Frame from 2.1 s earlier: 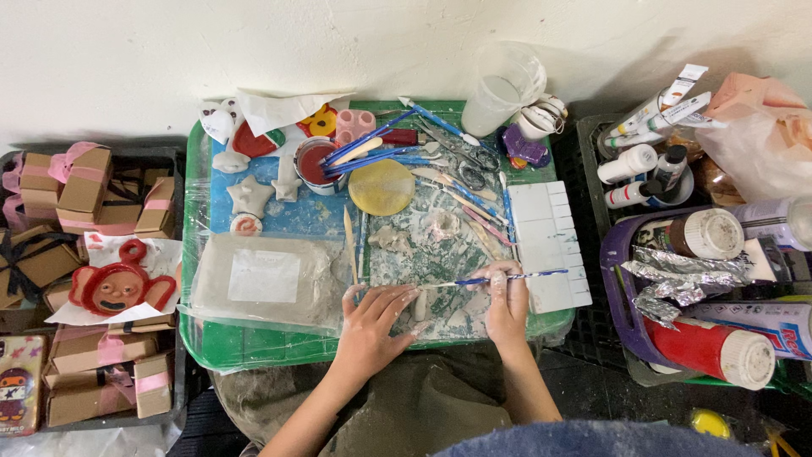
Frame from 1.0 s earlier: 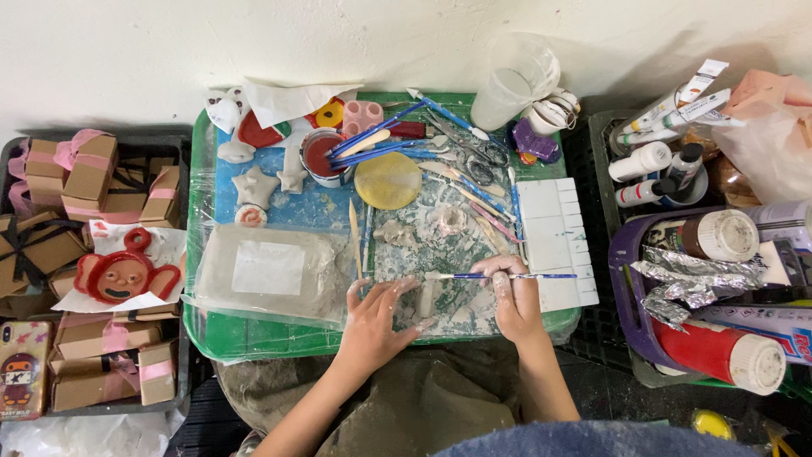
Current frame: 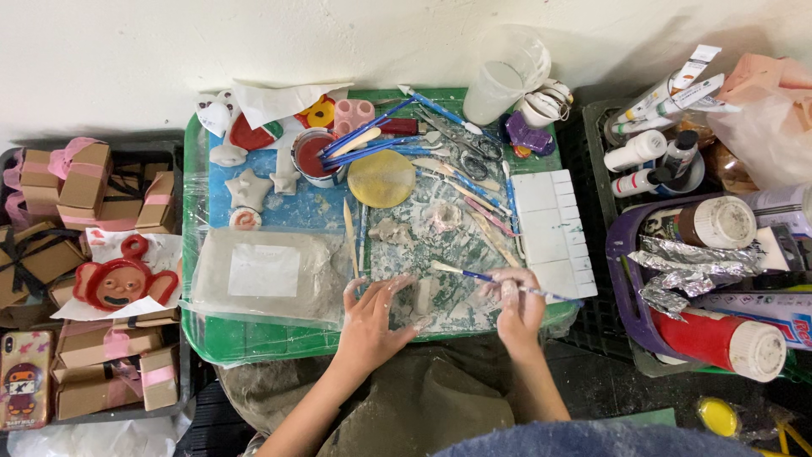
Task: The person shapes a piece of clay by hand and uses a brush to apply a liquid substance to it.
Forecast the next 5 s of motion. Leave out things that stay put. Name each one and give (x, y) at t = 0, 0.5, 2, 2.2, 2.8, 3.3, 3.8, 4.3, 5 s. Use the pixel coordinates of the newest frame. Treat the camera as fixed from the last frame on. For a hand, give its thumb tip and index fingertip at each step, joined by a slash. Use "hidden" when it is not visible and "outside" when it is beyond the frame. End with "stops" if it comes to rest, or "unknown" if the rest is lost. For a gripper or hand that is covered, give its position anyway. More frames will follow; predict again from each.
dark blue paintbrush: (505, 283) (493, 331) (507, 313) (494, 301) (474, 279) stops
left hand: (417, 323)/(406, 278) (421, 319)/(401, 276) (416, 330)/(396, 269) (412, 321)/(419, 270) (418, 319)/(405, 279) (411, 310)/(393, 273) (410, 306)/(401, 273) (405, 304)/(409, 283) (397, 308)/(411, 293)
right hand: (505, 277)/(495, 277) (482, 329)/(479, 320) (513, 307)/(503, 307) (493, 273)/(490, 275) (429, 317)/(440, 285) (434, 282)/(431, 257) (433, 283)/(432, 266) (439, 289)/(430, 277) (444, 297)/(434, 285)

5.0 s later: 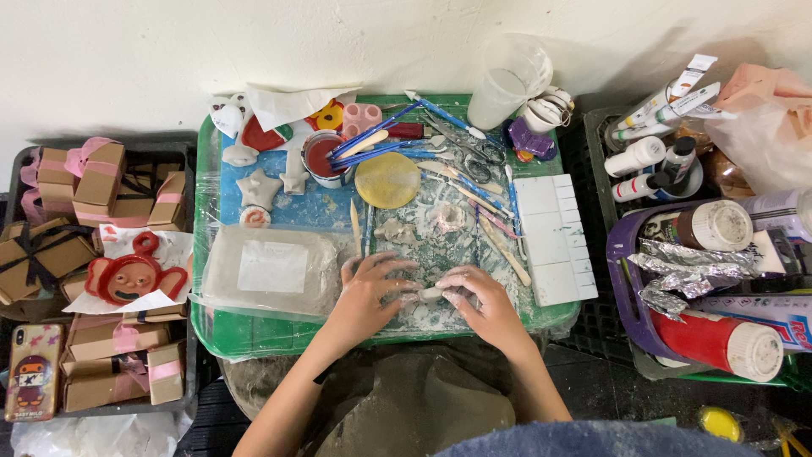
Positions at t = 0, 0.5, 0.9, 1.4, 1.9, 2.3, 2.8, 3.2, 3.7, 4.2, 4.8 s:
left hand: (403, 306)/(417, 291) (420, 309)/(412, 273) (420, 296)/(413, 274) (427, 316)/(415, 268) (424, 307)/(420, 269) (425, 306)/(423, 268) (424, 310)/(425, 269) (424, 310)/(426, 268) (423, 311)/(424, 270) stops
right hand: (450, 296)/(440, 284) (441, 311)/(436, 265) (442, 305)/(438, 268) (446, 305)/(439, 270) (450, 287)/(452, 257) (565, 209)/(569, 197) (549, 192)/(552, 173) (493, 203)/(490, 188) (434, 187)/(436, 173) (459, 170)/(461, 160) (416, 209)/(414, 201)

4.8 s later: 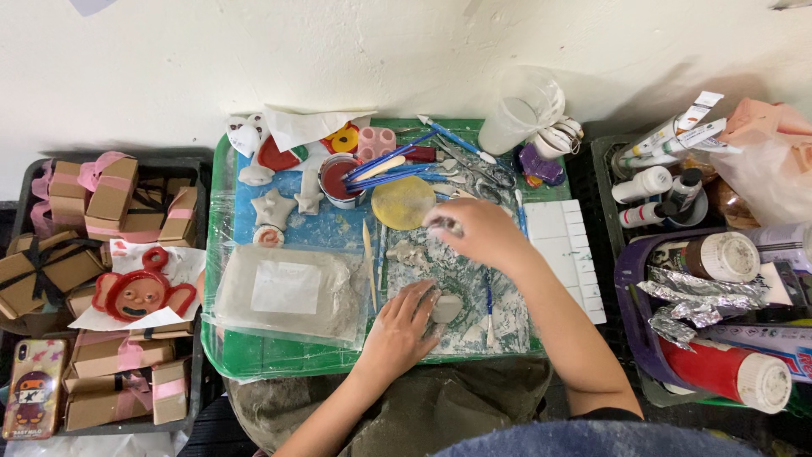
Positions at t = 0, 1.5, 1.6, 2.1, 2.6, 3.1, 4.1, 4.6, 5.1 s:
round yellow sponge: (403, 202) (488, 167) (489, 169) (495, 170) (479, 179) stops
light blue sculpting tool with white tips: (382, 258) (382, 258) (382, 258) (382, 258) (382, 258) (396, 242) (495, 327) (505, 326) (498, 336)
right hand: (433, 234)/(431, 226) (479, 193)/(494, 139) (482, 194)/(496, 142) (488, 195)/(510, 149) (409, 223)/(394, 218) (417, 222)/(403, 213) (479, 326)/(482, 314) (488, 326)/(493, 318) (484, 333)/(492, 336)

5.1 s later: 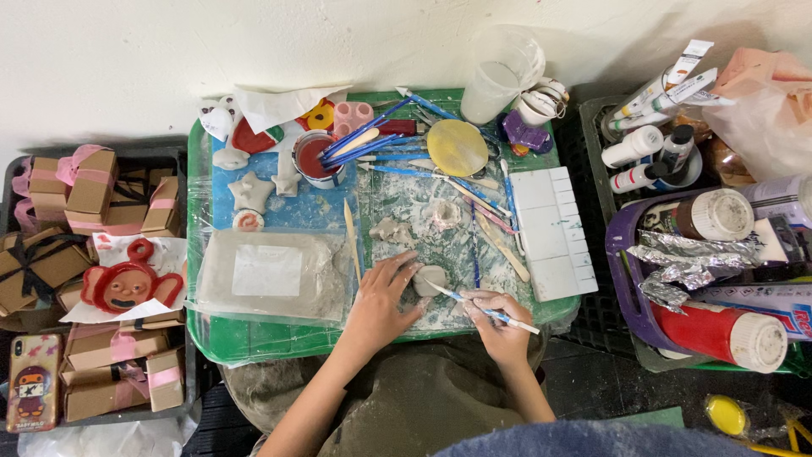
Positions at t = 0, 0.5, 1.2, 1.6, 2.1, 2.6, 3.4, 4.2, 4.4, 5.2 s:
light blue sculpting tool with white tips: (483, 307) (488, 306) (487, 293) (487, 289) (497, 286) (507, 277) (474, 282) (469, 300) (479, 302) (476, 307)
left hand: (420, 309)/(416, 265) (419, 307)/(416, 265) (418, 310)/(417, 265) (420, 309)/(417, 265) (419, 309)/(418, 265) (419, 306)/(417, 264) (421, 313)/(426, 279) (419, 309)/(422, 286) (425, 306)/(424, 287) (421, 306)/(418, 270)
right hand: (469, 305)/(478, 307) (477, 303)/(484, 303) (476, 294)/(481, 293) (477, 290)/(480, 288) (484, 288)/(487, 287) (490, 282)/(496, 276) (444, 288)/(443, 275) (439, 301)/(441, 286) (444, 302)/(446, 283) (452, 295)/(446, 275)

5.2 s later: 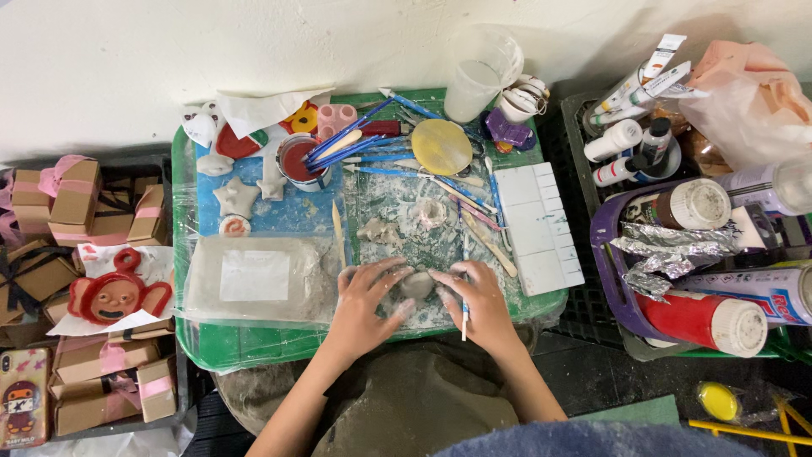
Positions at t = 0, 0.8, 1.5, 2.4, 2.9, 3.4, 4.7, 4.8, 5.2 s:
light blue sculpting tool with white tips: (464, 305) (482, 282) (438, 255) stops
small bit of gray clay: hidden hidden hidden hidden (421, 263) (358, 271) hidden hidden hidden
left hand: (410, 306)/(406, 271) (408, 307)/(402, 264) (378, 260)/(371, 228) (376, 253)/(378, 234) (399, 292)/(403, 259) (306, 228)/(356, 198) (376, 277)/(407, 208) (371, 263)/(412, 203) (346, 241)/(400, 201)
right hand: (441, 294)/(434, 274) (445, 291)/(453, 259) (447, 268)/(472, 234) (404, 246)/(404, 237) (422, 276)/(419, 267) (381, 300)/(371, 287) (435, 255)/(447, 183) (452, 234)/(480, 168) (421, 222)/(448, 161)

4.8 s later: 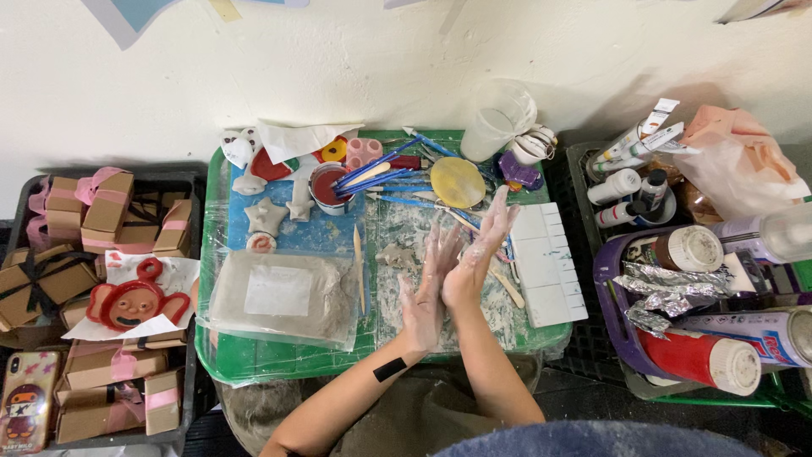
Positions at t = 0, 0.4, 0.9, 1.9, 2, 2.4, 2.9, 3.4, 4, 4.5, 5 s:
small bit of gray clay: hidden hidden hidden (430, 273) (426, 281) (472, 279) (448, 297) stops
left hand: (399, 277)/(436, 226) (375, 257)/(423, 224) (382, 264)/(429, 248) (373, 238)/(442, 219) (379, 239)/(441, 226) (408, 277)/(418, 247) (418, 329)/(417, 285) (423, 332)/(424, 282) (427, 330)/(426, 284) (429, 328)/(428, 281) (429, 328)/(430, 290)
right hand: (476, 255)/(501, 198) (448, 242)/(473, 190) (418, 257)/(428, 222) (464, 255)/(459, 234) (436, 297)/(438, 270) (473, 281)/(477, 254) (457, 303)/(461, 296) (455, 303)/(451, 291) (451, 304)/(451, 296) stops

